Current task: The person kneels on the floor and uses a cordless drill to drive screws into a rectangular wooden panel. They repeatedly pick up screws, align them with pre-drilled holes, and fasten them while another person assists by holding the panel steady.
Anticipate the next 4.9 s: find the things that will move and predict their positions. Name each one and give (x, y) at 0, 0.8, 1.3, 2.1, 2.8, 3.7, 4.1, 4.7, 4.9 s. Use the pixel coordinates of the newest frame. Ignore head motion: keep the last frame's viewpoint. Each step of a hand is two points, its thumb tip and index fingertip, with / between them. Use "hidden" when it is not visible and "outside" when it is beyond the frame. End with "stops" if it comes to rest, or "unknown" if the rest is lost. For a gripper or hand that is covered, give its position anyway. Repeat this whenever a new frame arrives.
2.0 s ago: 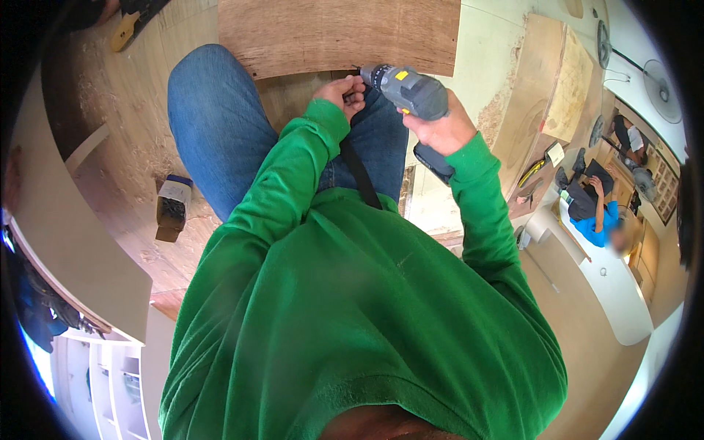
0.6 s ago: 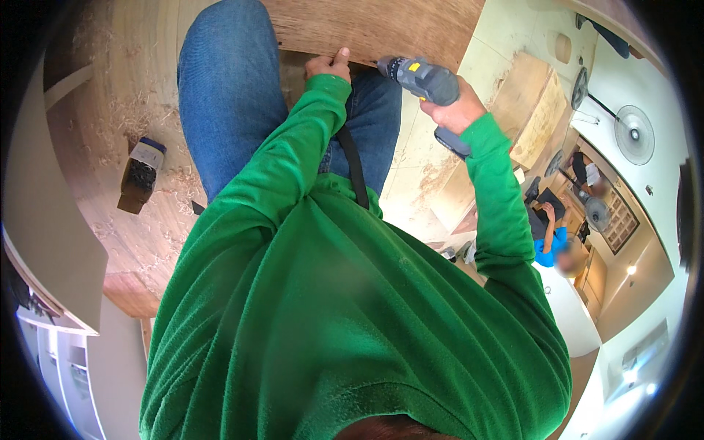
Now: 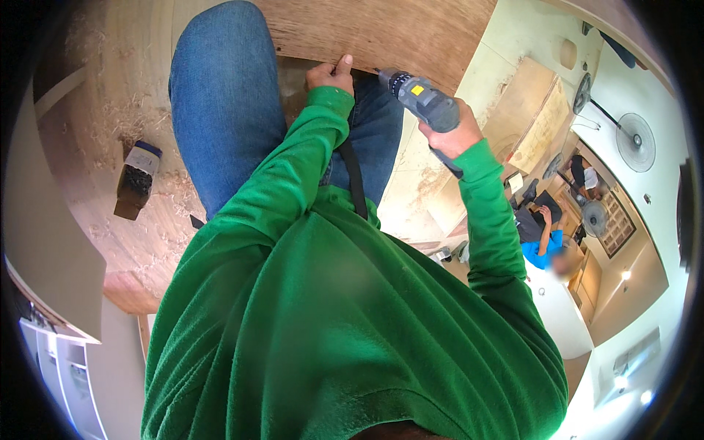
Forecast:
gray and yellow cordless drill: (426, 102) (410, 99) (417, 112) (460, 142) (454, 122) (428, 174) (431, 168) (440, 180) (444, 179)
rectangular plywood panel: (372, 24) (372, 24) (372, 24) (401, 11) outside (425, 23) stops
small black screw: (374, 69) (374, 66) (374, 66) (361, 57) (298, 25) (327, 40) stops
left hand: (348, 56)/(344, 74) (346, 58)/(337, 72) (363, 64)/(352, 77) (323, 32)/(323, 56) outside/(257, 17) (381, 96)/(376, 96) (349, 84)/(349, 84) (285, 82)/(281, 81) (282, 95)/(276, 94)
right hand: (421, 124)/(426, 113) (415, 119)/(420, 103) (401, 129)/(404, 121) (440, 141)/(441, 135) (433, 125)/(428, 120) (405, 182)/(411, 168) (408, 174)/(413, 162) (418, 182)/(419, 171) (421, 181)/(421, 168)

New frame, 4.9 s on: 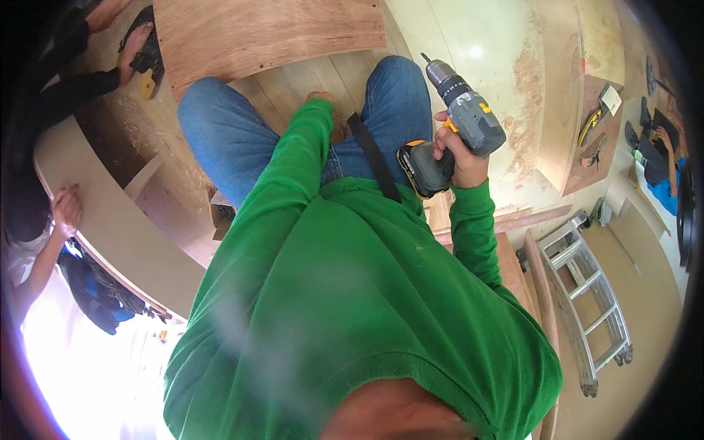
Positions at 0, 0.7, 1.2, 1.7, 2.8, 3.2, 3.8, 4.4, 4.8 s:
gray and yellow cordless drill: (471, 117) (467, 99) (464, 92) (439, 131) (440, 121) (420, 129) (419, 109) (421, 104) (410, 89)
small black screw: hidden hidden hidden hidden hidden (369, 79) (366, 55) (362, 56) (369, 56)
left hand: (328, 107)/(326, 108) (347, 152)/(343, 153) (327, 95)/(332, 102) (345, 138)/(345, 135) (360, 89)/(360, 92) (355, 76)/(366, 73) (354, 48)/(363, 53) (354, 47)/(366, 55) (364, 54)/(375, 55)
right hand: (441, 130)/(439, 116) (442, 114)/(436, 106) (438, 111)/(433, 102) (414, 147)/(413, 127) (414, 143)/(417, 123) (395, 149)/(410, 126) (397, 134)/(406, 117) (400, 132)/(408, 117) (401, 118)/(406, 103)

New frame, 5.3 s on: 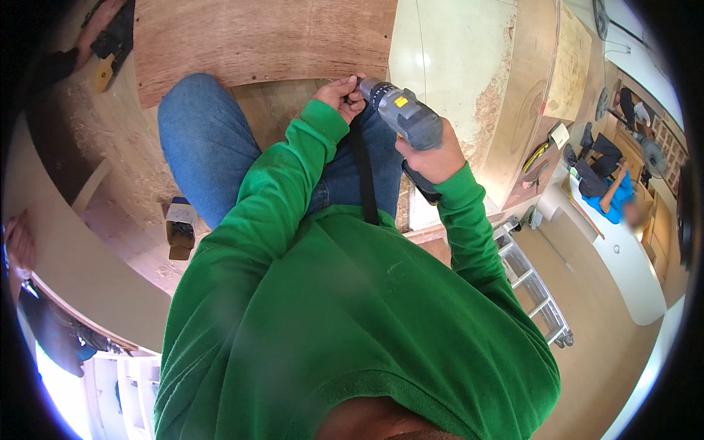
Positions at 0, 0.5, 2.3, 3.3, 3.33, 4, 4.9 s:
gray and yellow cordless drill: (408, 114) (408, 115) (415, 98) (413, 105) (412, 106) (420, 116) (428, 136)
rectangular plywood panel: (264, 25) (264, 25) (264, 25) (264, 25) (264, 25) (264, 25) outside
small black screw: (254, 78) (254, 78) (254, 78) (254, 78) (254, 78) (254, 78) (189, 98)
small black screw: (357, 77) (361, 79) (363, 77) (366, 80) (365, 80) (374, 77) (276, 101)
left hand: (351, 77)/(362, 77) (352, 77)/(364, 78) (336, 68)/(344, 91) (341, 70)/(350, 86) (341, 71)/(350, 86) (347, 67)/(342, 87) (267, 98)/(258, 102)
right hand: (396, 143)/(401, 127) (397, 144)/(401, 126) (414, 124)/(417, 111) (416, 130)/(412, 105) (415, 131)/(411, 106) (409, 141)/(410, 129) (409, 150)/(409, 151)

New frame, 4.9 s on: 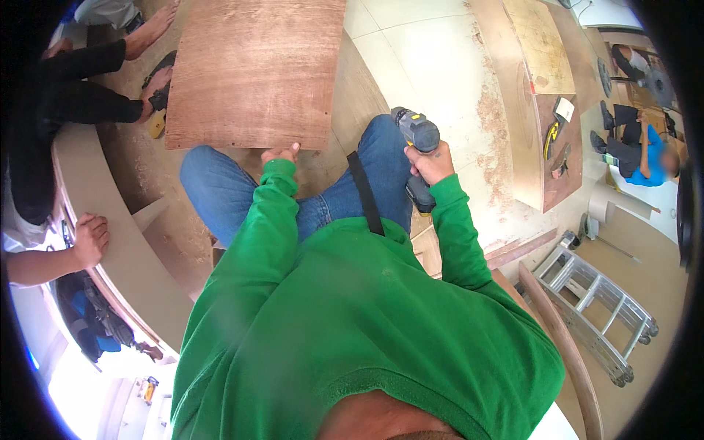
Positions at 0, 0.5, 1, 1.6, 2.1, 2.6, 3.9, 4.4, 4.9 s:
gray and yellow cordless drill: (418, 131) (414, 125) (416, 127) (378, 189) (378, 193) (377, 189) (345, 131) (337, 122) (335, 118)
rectangular plywood panel: (257, 64) (263, 42) (247, 68) (234, 94) stops
small black screw: hidden hidden hidden (338, 143) (343, 136) (343, 137) (325, 105) (323, 101) (308, 93)
left hand: (295, 145)/(289, 151) (325, 129)/(309, 126) (299, 154)/(289, 148) (336, 136)/(340, 135) (333, 120)/(342, 128) (337, 122)/(347, 133) (320, 108)/(333, 106) (318, 103)/(331, 101) (317, 110)/(325, 108)
right hand: (406, 148)/(409, 150) (402, 140)/(405, 143) (404, 143)/(405, 147) (382, 207)/(385, 174) (380, 207)/(381, 176) (380, 203)/(380, 173) (353, 149)/(356, 129) (344, 137)/(349, 120) (339, 131)/(345, 119)

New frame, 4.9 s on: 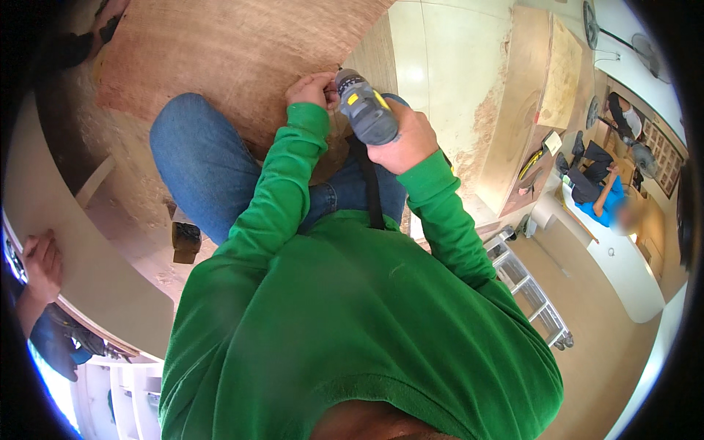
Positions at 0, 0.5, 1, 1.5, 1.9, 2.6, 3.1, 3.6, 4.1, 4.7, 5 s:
gray and yellow cordless drill: (366, 111) (397, 80) (400, 73) (404, 75) (410, 78) (376, 78) (434, 109) (423, 131) (430, 176) (424, 169) (414, 162)
rectangular plywood panel: (231, 42) (231, 42) (231, 42) (231, 42) (231, 42) (231, 42) (233, 28) (254, 37) (274, 56) stops
small black screw: (340, 67) (337, 66) (335, 65) (335, 65) (341, 65) (333, 61) (328, 59) (269, 126) (278, 140) stops
left hand: (327, 75)/(336, 74) (305, 73)/(303, 62) (307, 79)/(303, 63) (313, 80)/(309, 67) (374, 126)/(371, 130) (343, 116)/(331, 116) (300, 98)/(302, 93) (251, 143)/(248, 143) (376, 182)/(367, 182) (375, 161)/(368, 174) (381, 173)/(379, 170)
right hand: (368, 131)/(377, 116) (390, 110)/(397, 102) (395, 102)/(402, 97) (396, 101)/(394, 84) (402, 107)/(403, 93) (390, 98)/(391, 79) (410, 124)/(407, 119) (399, 146)/(399, 133) (393, 191)/(403, 171) (388, 187)/(399, 166) (381, 183)/(391, 163)

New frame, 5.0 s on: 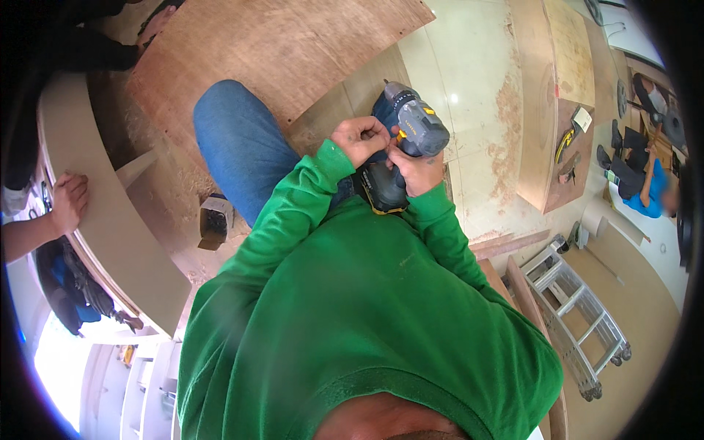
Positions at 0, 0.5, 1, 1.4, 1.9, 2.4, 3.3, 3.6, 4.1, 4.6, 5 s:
gray and yellow cordless drill: (418, 124) (425, 118) (431, 121) (424, 126) (420, 121) (405, 118) (402, 139) (411, 143) (385, 131) (378, 118) (379, 104)
small black screw: (368, 134) (375, 126) (387, 77) (379, 83) (372, 82) (361, 89) (354, 103) (370, 94) (355, 94) (352, 90) (357, 87)
left hand: (385, 139)/(385, 138) (378, 122)/(375, 122) (379, 71)/(389, 75) (371, 75)/(383, 80) (363, 77)/(373, 81) (352, 83)/(362, 86) (345, 99)/(354, 98) (361, 90)/(372, 94) (351, 95)/(363, 94) (346, 92)/(358, 90) (350, 86)/(362, 86)
right hand: (387, 149)/(396, 130) (395, 134)/(402, 123) (411, 140)/(419, 130) (406, 146)/(413, 135) (402, 143)/(408, 132) (395, 142)/(400, 120) (399, 160)/(399, 129) (404, 165)/(408, 138) (392, 155)/(392, 128) (383, 139)/(386, 119) (380, 125)/(383, 109)

